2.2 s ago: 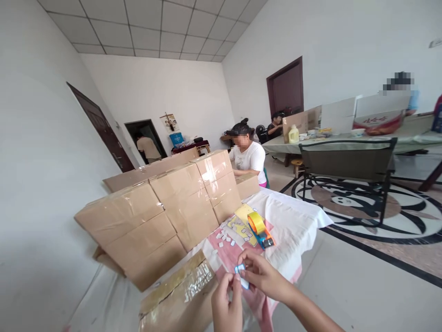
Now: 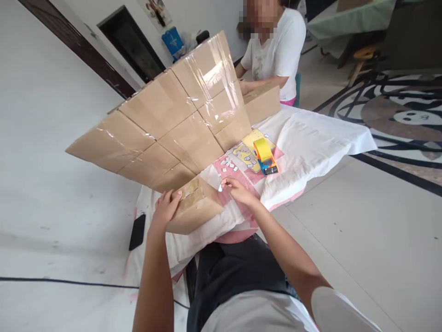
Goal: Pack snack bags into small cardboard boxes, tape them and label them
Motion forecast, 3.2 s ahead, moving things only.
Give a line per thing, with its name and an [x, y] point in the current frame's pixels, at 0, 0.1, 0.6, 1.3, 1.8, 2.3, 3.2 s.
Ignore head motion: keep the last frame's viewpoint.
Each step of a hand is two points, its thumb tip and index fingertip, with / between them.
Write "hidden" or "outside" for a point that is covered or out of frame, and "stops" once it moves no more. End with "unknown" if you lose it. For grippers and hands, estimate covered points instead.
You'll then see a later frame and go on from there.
small taped cardboard box: [193, 206] [192, 208] [192, 207] [188, 212] [294, 197] [284, 121] [276, 117]
small white label sticker: [220, 188] [216, 195] [211, 198] hidden hidden hidden [289, 127]
left hand: [180, 192]/[175, 191] [179, 194]/[177, 193] [179, 195]/[175, 193] [181, 201]/[178, 197] [182, 209]/[189, 201] [205, 216]/[208, 207] [133, 180]/[133, 178]
right hand: [222, 186]/[222, 189] [218, 191]/[218, 194] [211, 195]/[211, 193] [199, 230]/[209, 190] [322, 207]/[346, 176] [281, 136]/[308, 113] [154, 214]/[156, 210]

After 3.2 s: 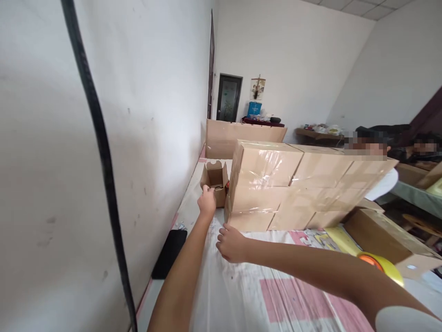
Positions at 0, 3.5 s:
small open cardboard box: [215, 182] outside
right hand: [222, 254]/[223, 248] outside/[355, 322]

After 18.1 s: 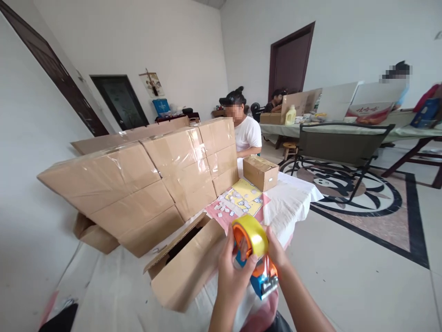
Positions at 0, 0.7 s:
left hand: [252, 253]/[231, 225] [260, 292]/[263, 308]
right hand: [265, 224]/[242, 242] [273, 235]/[259, 251]

